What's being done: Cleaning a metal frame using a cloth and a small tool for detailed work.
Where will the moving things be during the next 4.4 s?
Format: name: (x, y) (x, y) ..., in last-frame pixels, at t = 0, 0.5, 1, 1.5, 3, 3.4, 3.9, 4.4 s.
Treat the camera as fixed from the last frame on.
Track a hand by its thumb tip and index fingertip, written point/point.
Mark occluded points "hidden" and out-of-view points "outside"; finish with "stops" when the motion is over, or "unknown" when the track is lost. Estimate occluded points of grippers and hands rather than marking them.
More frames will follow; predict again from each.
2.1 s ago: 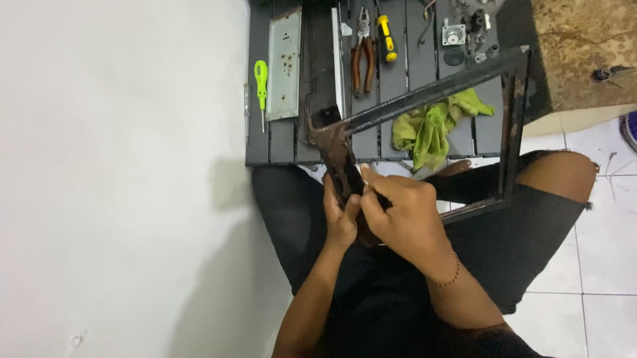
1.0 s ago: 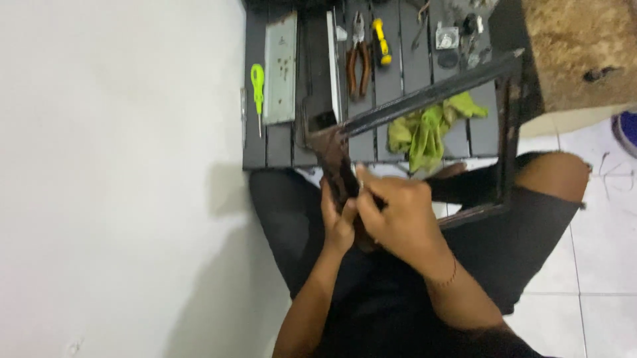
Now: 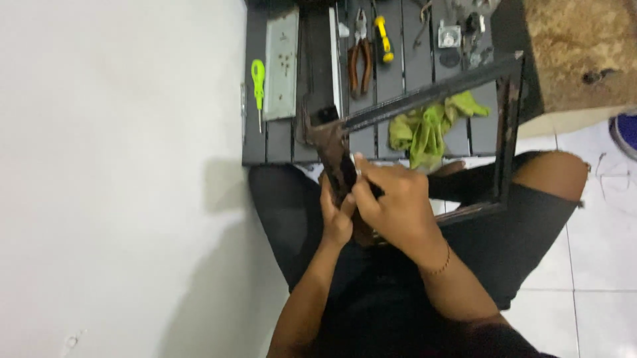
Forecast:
rusty black rectangular metal frame: (421, 154) (420, 156) (407, 141) (413, 133) (404, 141) (408, 142) (412, 140) (413, 130)
small flat screwdriver with dark handle: (364, 180) (365, 183) (370, 184) (361, 201) (379, 189) (383, 193) (382, 193) (375, 208)
left hand: (355, 197)/(347, 164) (355, 194)/(346, 168) (327, 180)/(334, 161) (332, 176)/(338, 159) (337, 185)/(339, 167) (338, 184)/(338, 165) (338, 185)/(337, 162) (334, 178)/(335, 154)
right hand: (365, 172)/(353, 163) (367, 180)/(354, 167) (370, 183)/(360, 168) (360, 197)/(352, 186) (383, 191)/(378, 151) (386, 196)/(367, 173) (383, 196)/(377, 170) (378, 213)/(366, 202)

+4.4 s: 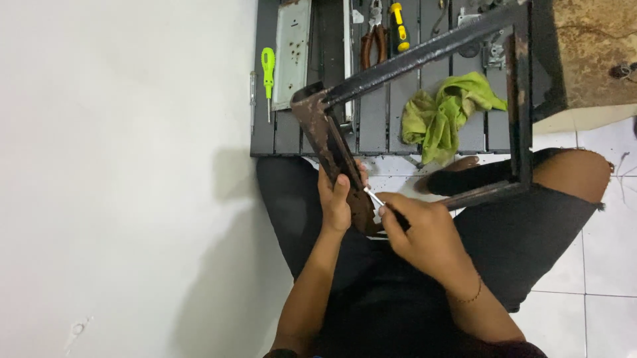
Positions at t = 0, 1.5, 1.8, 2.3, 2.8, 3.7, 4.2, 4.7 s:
rusty black rectangular metal frame: (426, 129) (443, 149) (445, 159) (436, 153) (433, 156) (439, 164) (435, 151) (423, 113)
small flat screwdriver with dark handle: (384, 208) (379, 191) (376, 188) (377, 187) (375, 184) (376, 170) (375, 187) (402, 218)
left hand: (343, 175)/(345, 150) (362, 189)/(356, 165) (362, 192)/(361, 168) (364, 193)/(362, 167) (364, 192)/(359, 165) (369, 201)/(359, 169) (362, 189)/(354, 164) (322, 162)/(344, 144)
right hand: (387, 213)/(376, 201) (377, 189)/(376, 188) (376, 186)/(374, 184) (376, 183)/(374, 184) (377, 183)/(375, 187) (379, 167)/(371, 167) (375, 187)/(373, 189) (402, 220)/(399, 209)

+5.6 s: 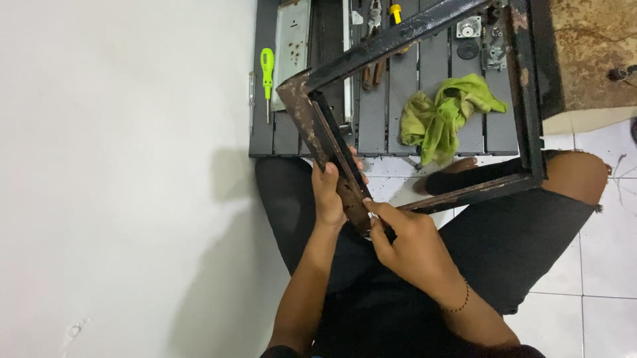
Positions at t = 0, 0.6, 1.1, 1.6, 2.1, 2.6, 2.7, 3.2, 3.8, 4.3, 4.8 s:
rusty black rectangular metal frame: (422, 117) (433, 130) (448, 152) (404, 120) (397, 113) (469, 102) (476, 102) (433, 134) (423, 128) (419, 124) (419, 134)
small flat screwdriver with dark handle: (377, 221) (370, 210) (371, 184) (425, 180) (414, 179) hidden hidden hidden hidden (405, 188) (366, 168)
left hand: (330, 165)/(344, 147) (334, 177)/(349, 157) (355, 192)/(353, 164) (328, 181)/(337, 162) (337, 188)/(340, 164) (311, 178)/(298, 163) (313, 173)/(310, 181) (342, 180)/(353, 177) (332, 180)/(358, 195) (341, 179)/(364, 198) (344, 173)/(353, 197)
right hand: (377, 226)/(367, 202) (368, 208)/(359, 200) (373, 182)/(359, 172) (419, 185)/(415, 169) (415, 177)/(414, 182) (527, 164)/(499, 184) (530, 162)/(504, 184) (488, 163)/(481, 185) (490, 147)/(487, 164) (399, 192)/(391, 186) (370, 169)/(363, 149)

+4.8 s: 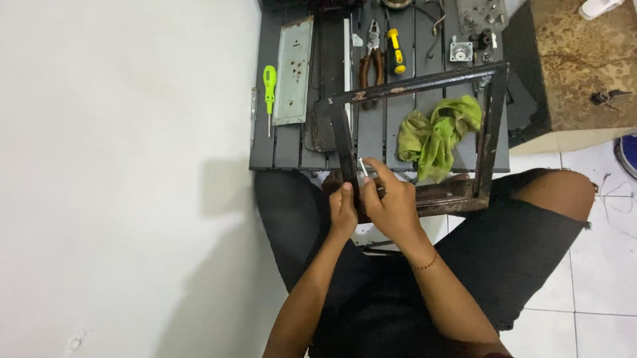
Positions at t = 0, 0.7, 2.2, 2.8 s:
rusty black rectangular metal frame: (418, 145) (436, 139) stops
small flat screwdriver with dark handle: (367, 178) (375, 157) stops
left hand: (345, 182)/(353, 206) (359, 166)/(366, 191) (370, 169)/(379, 190) (373, 173)/(376, 195)
right hand: (371, 179)/(364, 160) (379, 159)/(374, 145) (384, 154)/(381, 147) (383, 153)/(378, 147)

